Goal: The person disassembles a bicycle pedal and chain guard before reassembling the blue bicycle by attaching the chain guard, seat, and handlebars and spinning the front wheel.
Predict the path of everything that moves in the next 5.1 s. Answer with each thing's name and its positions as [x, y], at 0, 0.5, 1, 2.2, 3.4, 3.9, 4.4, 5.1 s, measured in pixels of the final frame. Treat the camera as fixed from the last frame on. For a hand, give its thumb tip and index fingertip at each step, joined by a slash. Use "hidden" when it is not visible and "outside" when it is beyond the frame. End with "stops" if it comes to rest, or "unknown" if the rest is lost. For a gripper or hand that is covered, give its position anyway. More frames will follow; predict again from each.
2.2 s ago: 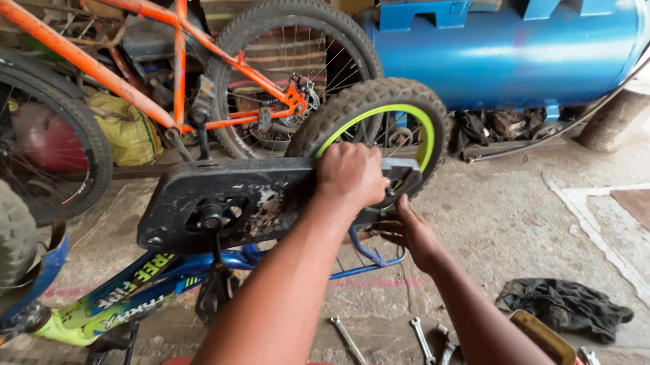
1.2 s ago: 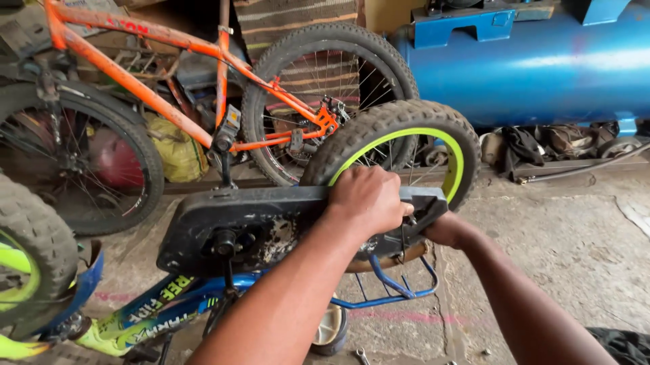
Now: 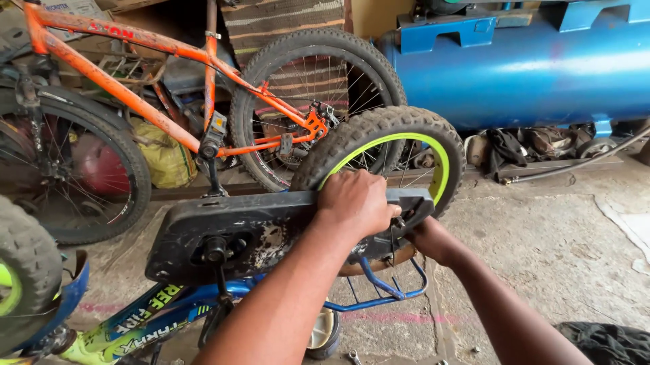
black plastic chain guard: [284, 235] [286, 229] [284, 227] [287, 246] [264, 247] [264, 253] [267, 237] [260, 244]
left hand: [398, 215]/[371, 201] [376, 205]/[358, 190] [370, 200]/[352, 189] [239, 314]/[184, 305] [242, 322]/[216, 316] [228, 304]/[216, 301] [210, 268]/[219, 260] [230, 276]/[232, 273]
right hand: [400, 232]/[393, 223] [412, 216]/[400, 221] [413, 213]/[397, 220] [310, 263]/[304, 219] [242, 280]/[216, 221] [247, 269]/[222, 220] [236, 256]/[208, 209] [188, 229]/[192, 200]

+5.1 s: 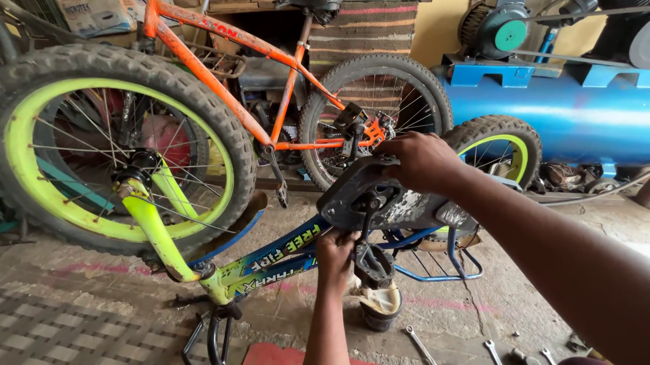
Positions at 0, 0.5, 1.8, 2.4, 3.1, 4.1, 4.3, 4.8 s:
blue and lime children's bicycle: [350, 241] [350, 241] [350, 241] [350, 241] [350, 241] [348, 259] [348, 257] [346, 247]
black plastic chain guard: [411, 201] [414, 204] [410, 204] [409, 205] [409, 207] [414, 210] [411, 209] [410, 179]
left hand: [357, 234]/[359, 232] [359, 238]/[367, 244] [359, 234]/[358, 225] [360, 239]/[363, 239] [362, 239]/[364, 240] [282, 271]/[289, 261] [285, 268]/[290, 261] [287, 258]/[290, 253]
right hand: [378, 175]/[375, 156] [381, 186]/[376, 159] [383, 182]/[378, 161] [384, 181]/[378, 161] [385, 184]/[380, 164] [449, 265]/[450, 257] [446, 257]/[445, 254] [458, 249]/[456, 255]

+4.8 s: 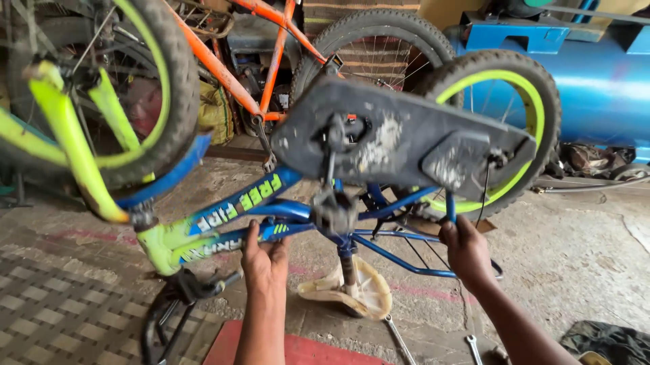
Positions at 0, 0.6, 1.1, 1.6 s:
blue and lime children's bicycle: [320, 215] [334, 180] [356, 234] [369, 216]
black plastic chain guard: [396, 140] [413, 129] hidden hidden
left hand: [251, 223]/[258, 218] [255, 167]/[239, 150] [302, 190]/[294, 186] [335, 187]/[325, 192]
right hand: [446, 224]/[444, 232] [494, 193]/[494, 181] [496, 158]/[495, 158] [485, 134]/[489, 138]

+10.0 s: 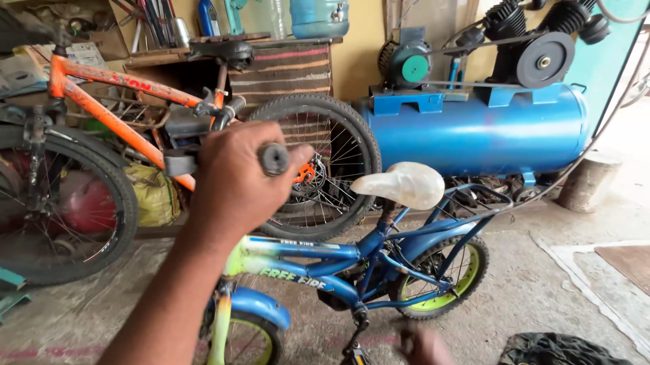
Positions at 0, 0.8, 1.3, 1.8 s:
blue and lime children's bicycle: [340, 269] [318, 293] [331, 276] [337, 274]
black plastic chain guard: [340, 294] [312, 324] [326, 302] [329, 302]
left hand: [309, 148]/[275, 166] [202, 314]/[176, 290] [208, 340]/[192, 303] [253, 339]/[232, 288]
right hand: [398, 329]/[397, 314] [303, 157]/[307, 140] [326, 144]/[331, 132] [412, 115]/[410, 114]

